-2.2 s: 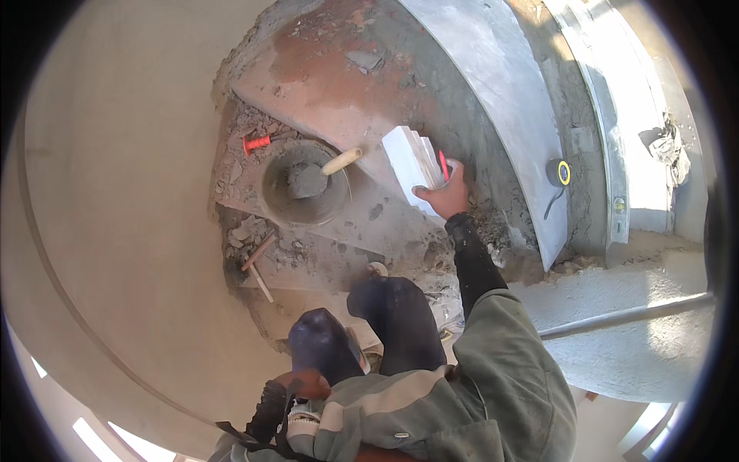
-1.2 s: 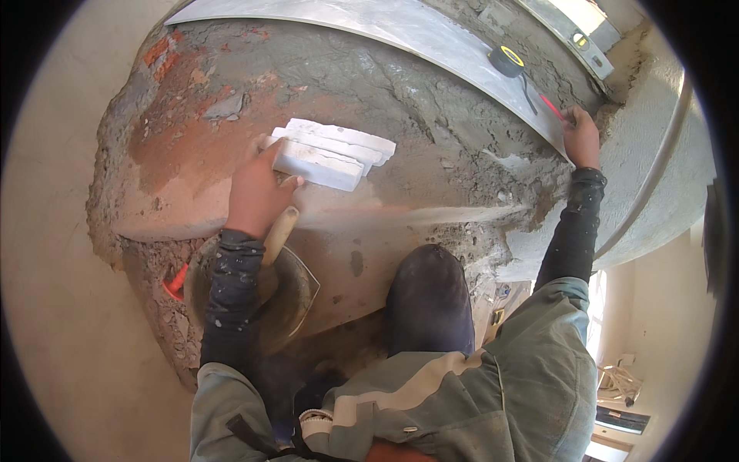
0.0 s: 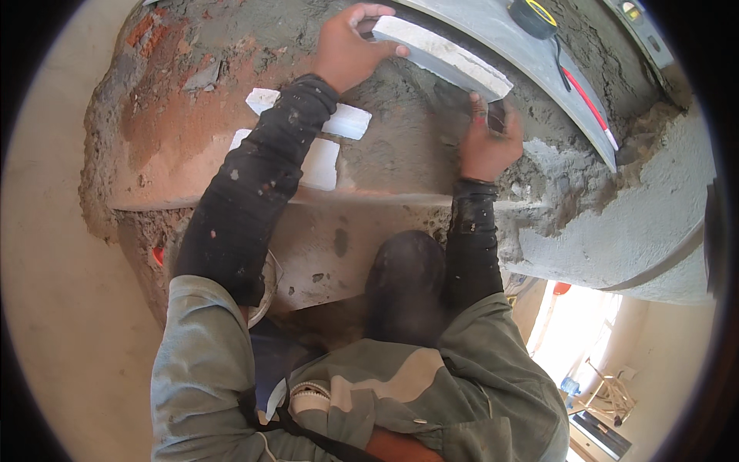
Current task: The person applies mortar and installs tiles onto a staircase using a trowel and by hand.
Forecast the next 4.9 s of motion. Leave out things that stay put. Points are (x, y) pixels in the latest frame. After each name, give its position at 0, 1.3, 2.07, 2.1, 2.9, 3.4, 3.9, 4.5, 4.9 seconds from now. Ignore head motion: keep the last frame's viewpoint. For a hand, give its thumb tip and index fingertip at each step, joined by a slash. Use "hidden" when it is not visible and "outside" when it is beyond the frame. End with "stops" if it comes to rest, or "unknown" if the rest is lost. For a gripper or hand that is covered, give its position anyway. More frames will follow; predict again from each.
white rectangular tile piece: (443, 58) (432, 43) (410, 34) stops
white rectangular tile piece: (329, 118) (329, 118) (329, 118) (329, 118) (329, 118) (281, 85) (311, 7) (303, 0) outside
left hand: (404, 48)/(390, 16) (390, 34)/(384, 2) (379, 24)/(351, 5) (379, 24)/(350, 4) (375, 66)/(373, 43) (276, 100)/(253, 100) outside/(299, 12) outside/(290, 9) outside/(267, 5)
right hand: (472, 97)/(496, 94) (466, 70)/(488, 76) (445, 74)/(451, 73) (445, 73)/(451, 72) (384, 100)/(402, 87) (325, 112)/(337, 94) (368, 72)/(379, 46) (365, 56)/(346, 15) (367, 42)/(365, 9)

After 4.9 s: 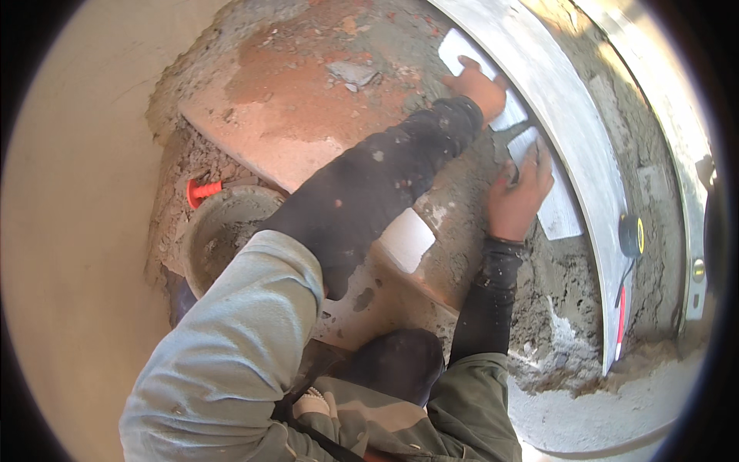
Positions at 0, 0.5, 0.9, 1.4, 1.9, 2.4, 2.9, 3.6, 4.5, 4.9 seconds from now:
white rectangular tile piece: (402, 237) (402, 237) (402, 237) (402, 237) (402, 237) (402, 237) (402, 237) (402, 237) (571, 294) (580, 293)
left hand: (492, 77)/(447, 56) (505, 110)/(457, 61) (512, 111)/(459, 69) (264, 121)/(275, 96) (150, 258)/(148, 245) (151, 265)/(147, 251) (156, 243)/(154, 222) (145, 247)/(140, 233) (420, 328)/(439, 313) (552, 273)/(585, 274)
right hand: (509, 165)/(528, 138) (499, 163)/(528, 139) (496, 162)/(525, 140) (381, 104)/(390, 102) (407, 83)/(418, 84) (419, 169)/(437, 177) (478, 192)/(484, 196) (450, 187)/(471, 180) (558, 316)/(577, 298) (558, 305)/(576, 286)

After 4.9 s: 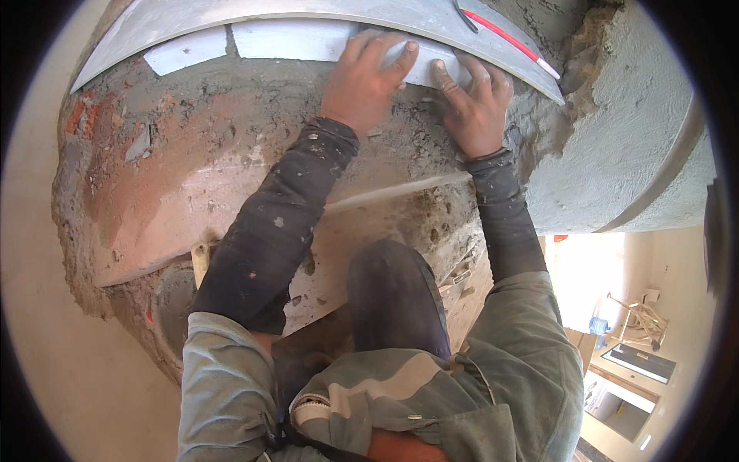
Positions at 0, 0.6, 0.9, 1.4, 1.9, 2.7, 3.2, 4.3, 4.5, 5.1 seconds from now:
left hand: (400, 81)/(421, 48) (396, 78)/(417, 49) (395, 75)/(421, 50) (400, 62)/(415, 39) (402, 79)/(410, 46) (394, 72)/(402, 48) (362, 101)/(362, 77) (154, 358)/(143, 355) (156, 358)/(146, 356) (158, 332)/(146, 327)
right hand: (452, 99)/(433, 66) (416, 128)/(428, 123) (408, 138)/(424, 131) (401, 111)/(416, 112) (433, 182)/(435, 168) (411, 140)/(419, 127) (405, 121)/(422, 117) (292, 76)/(310, 71) (289, 84)/(301, 80) (304, 49)/(280, 27)

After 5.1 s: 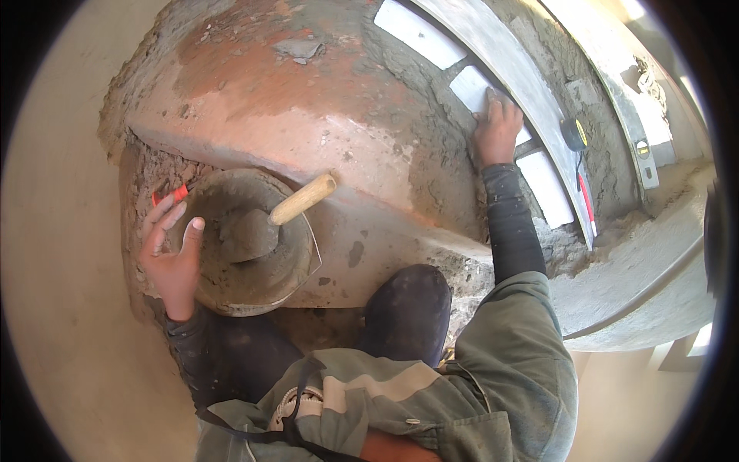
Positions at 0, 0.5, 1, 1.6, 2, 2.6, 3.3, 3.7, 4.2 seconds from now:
trowel with wooden handle: (274, 218) (274, 218) (273, 231) (332, 239) (311, 279) (239, 55) (286, 182) (279, 263) (265, 176)
mortar bucket: (244, 241) (244, 241) (245, 236) (284, 252) (281, 247) (219, 227) (226, 226) (225, 238) (219, 221)
left hand: (194, 222)/(180, 205) (169, 222)/(153, 207) (180, 230)/(187, 226) (237, 232)/(237, 218) (231, 218)/(234, 208) (160, 205)/(169, 199) (171, 202)/(178, 198) (199, 199)/(202, 192) (146, 209)/(156, 204)
right hand: (483, 115)/(489, 92) (474, 118)/(480, 93) (290, 235)/(287, 225) (356, 249)/(360, 239) (334, 293)/(336, 277) (283, 65)/(278, 64) (331, 197)/(330, 187) (294, 271)/(304, 263) (313, 198)/(319, 192)

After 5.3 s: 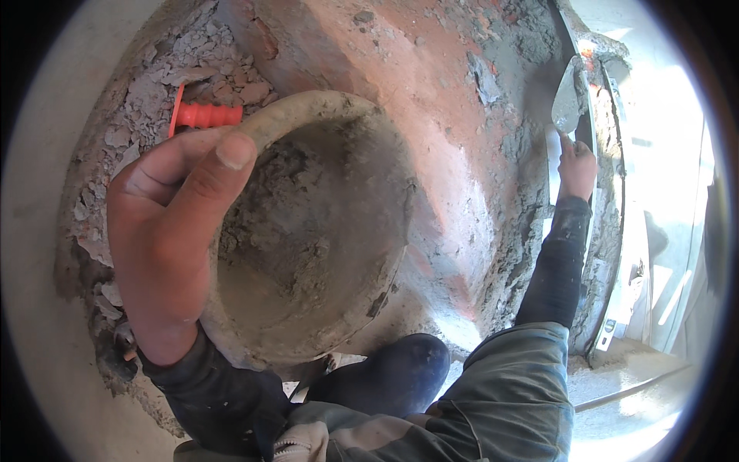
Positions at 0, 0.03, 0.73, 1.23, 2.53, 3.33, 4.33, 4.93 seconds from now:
trowel with wooden handle: (568, 110) (569, 110) (535, 54) (539, 33) (351, 260) (319, 311) (521, 253) (392, 252)
mortar bucket: (303, 229) (305, 229) (312, 227) (334, 233) (351, 274) (367, 304) (332, 288) (324, 295)
left hand: (240, 133)/(248, 141) (240, 133)/(250, 141) (269, 147)/(264, 151) (244, 146)/(250, 149) (340, 190)/(328, 171) (401, 251)/(392, 228) (326, 213)/(318, 195) (360, 241)/(352, 233)
right hand: (565, 137)/(569, 153) (565, 140)/(569, 156) (545, 80)/(547, 98) (526, 39)/(527, 55) (366, 311)/(368, 288) (336, 339)/(337, 323) (536, 292)/(530, 290) (395, 296)/(400, 280)

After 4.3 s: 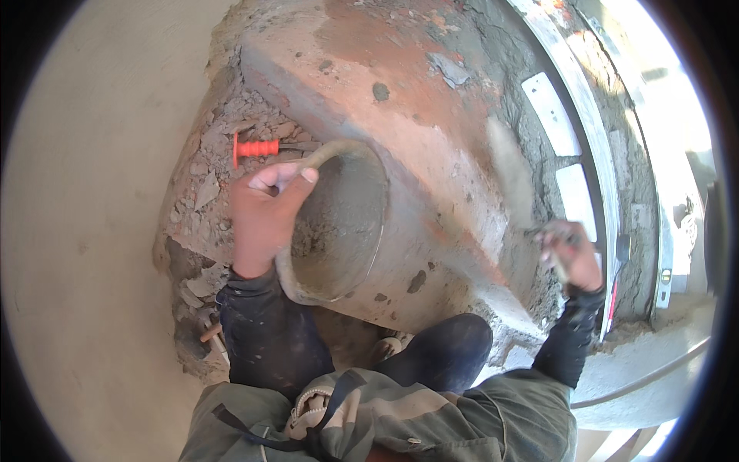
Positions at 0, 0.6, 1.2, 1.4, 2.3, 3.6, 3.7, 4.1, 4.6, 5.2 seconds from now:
trowel with wooden handle: (522, 199) (393, 212) (350, 271) (327, 249) (470, 42) outside (473, 7) (367, 211) (398, 179) (337, 259)
mortar bucket: (328, 223) (326, 230) (322, 231) (309, 211) (292, 188) (305, 180) (296, 181) (297, 195) (321, 225) (324, 215)
left hand: (310, 172)/(311, 168) (338, 188)/(338, 188) (341, 191)/(339, 185) (252, 171)/(256, 168) (253, 136)/(256, 140) (266, 126)/(266, 127) (263, 128)/(264, 130) (285, 137)/(277, 136) (348, 204)/(347, 193) (315, 186)/(311, 179)
right hand: (550, 234)/(544, 234) (404, 249)/(407, 236) (370, 287)/(368, 280) (370, 281)/(371, 273) (483, 59)/(487, 69) (470, 17)/(469, 22) (486, 31)/(489, 45) (407, 239)/(410, 227) (410, 225)/(411, 220) (352, 282)/(354, 275)

